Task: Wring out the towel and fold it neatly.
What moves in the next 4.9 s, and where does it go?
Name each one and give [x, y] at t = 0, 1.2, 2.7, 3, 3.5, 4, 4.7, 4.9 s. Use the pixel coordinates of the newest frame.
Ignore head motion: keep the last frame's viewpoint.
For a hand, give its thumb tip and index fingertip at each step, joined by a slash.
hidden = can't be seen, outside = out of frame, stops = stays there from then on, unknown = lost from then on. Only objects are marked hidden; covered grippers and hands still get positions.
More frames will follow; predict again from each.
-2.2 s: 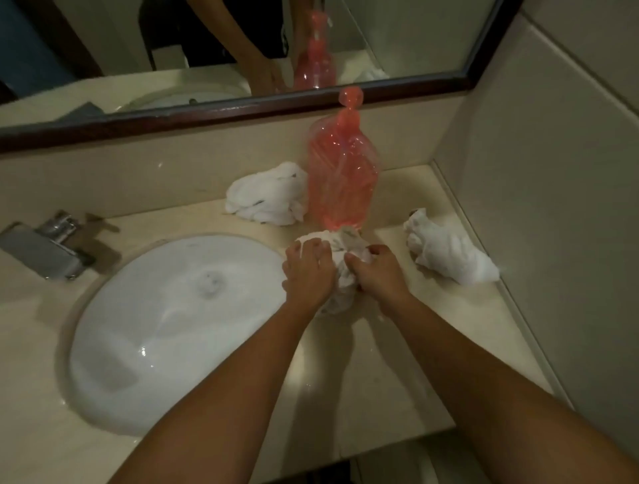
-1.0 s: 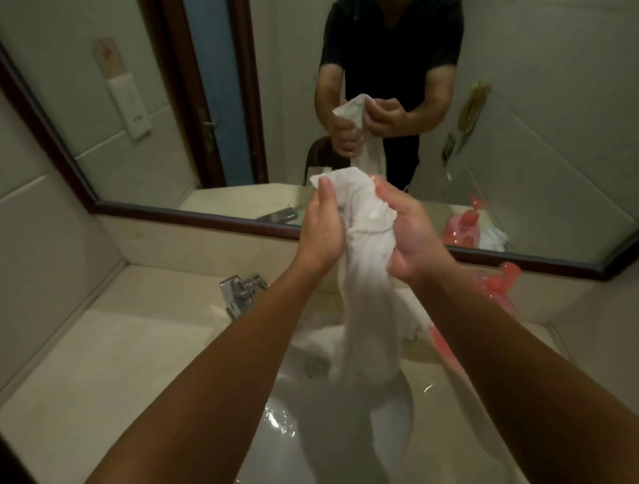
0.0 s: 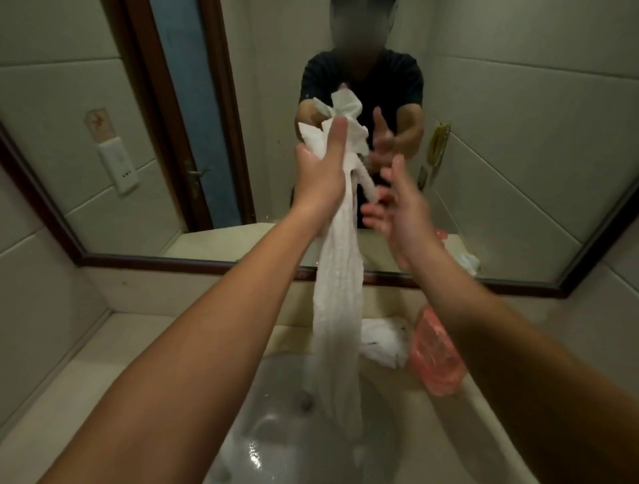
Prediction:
white towel: [338, 264] [325, 334] [327, 315] [334, 301] [331, 336] [337, 325] [334, 298] [311, 304]
left hand: [340, 115]/[333, 144] [306, 258]/[335, 278] [303, 229]/[337, 262] [329, 288]/[345, 296] [321, 276]/[338, 302] [328, 271]/[332, 285] [333, 257]/[304, 262] [305, 268]/[289, 275]
right hand: [392, 152]/[374, 168] [319, 259]/[307, 279] [338, 268]/[337, 269] [347, 240]/[343, 243] [338, 289]/[329, 292] [345, 288]/[335, 284] [367, 321]/[339, 344] [356, 306]/[332, 316]

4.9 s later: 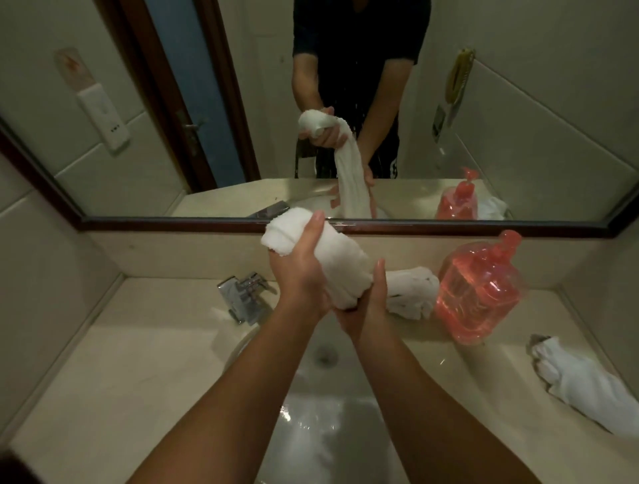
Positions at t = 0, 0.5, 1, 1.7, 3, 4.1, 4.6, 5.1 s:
white towel: [329, 256] [305, 286] [350, 266] [350, 299] [353, 298] [389, 337] [385, 327] [382, 306]
left hand: [323, 214]/[304, 226] [253, 238]/[270, 248] [370, 251]/[344, 209] [341, 260]/[357, 268] [352, 269]/[340, 276] [398, 304]/[381, 300] [385, 290]/[376, 292] [367, 254]/[382, 279]
right hand: [379, 256]/[352, 269] [373, 259]/[361, 267] [373, 205]/[356, 200] [374, 280]/[327, 295] [337, 357]/[364, 273] [370, 357]/[372, 352] [367, 341]/[370, 332] [380, 348]/[394, 293]

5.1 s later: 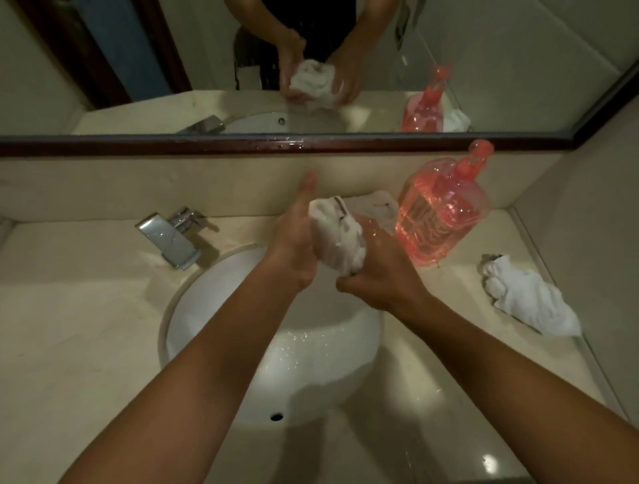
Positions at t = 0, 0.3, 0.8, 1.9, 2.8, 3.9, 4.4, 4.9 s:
white towel: [337, 237] [338, 245] [335, 244] [354, 242] [379, 236] [351, 249] [446, 262] [519, 311]
left hand: [317, 174]/[338, 205] [307, 172]/[343, 157] [338, 175]/[347, 173] [365, 197]/[356, 187] [373, 182]/[371, 179] [357, 213]/[347, 220] [442, 208]/[420, 214] [514, 267]/[499, 296]
right hand: [336, 283]/[351, 221] [358, 246]/[300, 266] [354, 274]/[315, 263] [330, 287]/[357, 228] [406, 228]/[341, 238] [326, 274]/[340, 267] [440, 268]/[455, 256] [536, 301]/[531, 309]

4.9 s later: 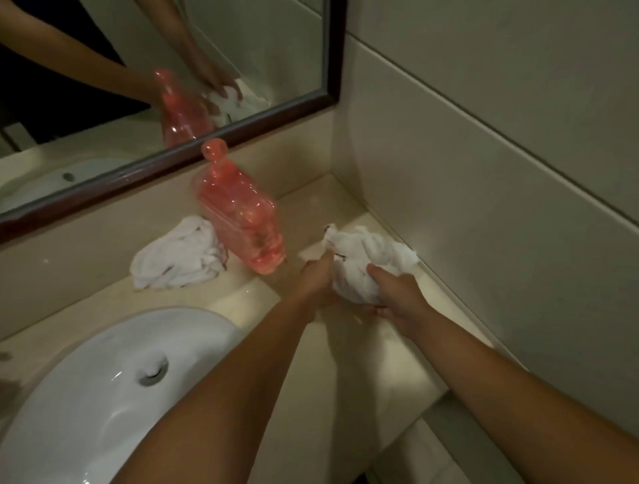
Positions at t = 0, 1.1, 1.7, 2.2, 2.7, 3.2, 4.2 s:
white towel: [356, 274] [314, 300] stops
white towel with dark emblem: [181, 255] [172, 255] [63, 282] outside outside outside outside
left hand: [333, 239]/[343, 266] [154, 247]/[156, 259] [29, 198]/[52, 238] outside outside outside outside
right hand: [363, 260]/[370, 265] [185, 259]/[216, 238] [56, 259]/[80, 227] outside outside outside outside

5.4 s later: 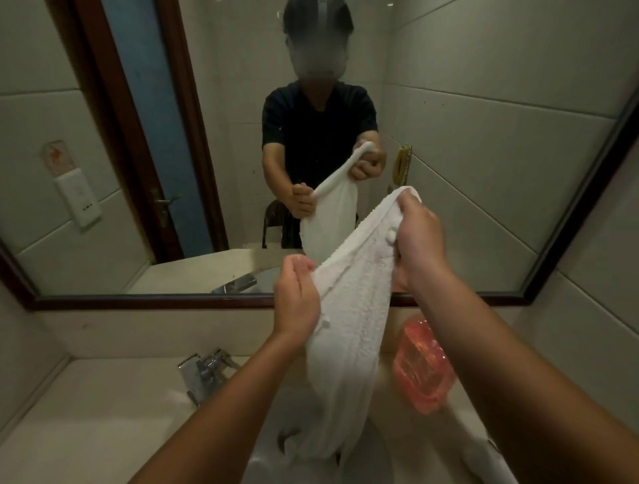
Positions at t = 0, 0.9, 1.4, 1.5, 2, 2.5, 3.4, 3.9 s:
white towel with dark emblem: [351, 319] [357, 320] [345, 333] [344, 333] [326, 330] [333, 334] [330, 330] [343, 345]
left hand: [303, 253]/[316, 272] [343, 218]/[349, 216] [330, 203]/[357, 239] [328, 193]/[352, 227] [295, 267]/[334, 280] [322, 257]/[329, 307] [340, 275]/[333, 238] [373, 294]/[348, 283]
right hand: [397, 184]/[384, 207] [358, 220]/[363, 220] [373, 247]/[332, 269] [354, 269]/[322, 291] [323, 256]/[312, 265] [340, 280]/[325, 296] [327, 240]/[335, 254] [377, 298]/[371, 315]

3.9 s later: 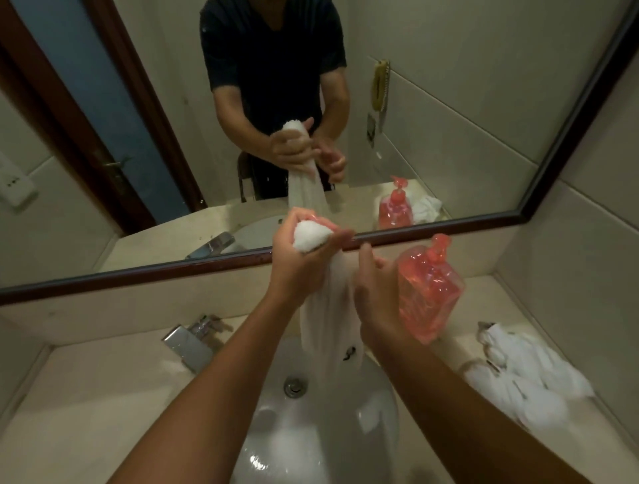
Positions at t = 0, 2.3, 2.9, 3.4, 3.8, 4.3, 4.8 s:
white towel with dark emblem: [327, 299] [322, 306] [329, 338] [311, 318] [297, 298] [341, 327] [347, 345]
left hand: [356, 236]/[326, 229] [308, 251]/[321, 259] [328, 310]/[324, 312] [300, 282]/[300, 292] [261, 267]/[283, 268] [319, 280]/[321, 288] [347, 308]/[340, 306]
right hand: [363, 240]/[358, 260] [362, 291]/[296, 318] [320, 379]/[323, 352] [302, 366]/[305, 298] [300, 344]/[291, 302] [363, 333]/[322, 348] [326, 375]/[339, 363]

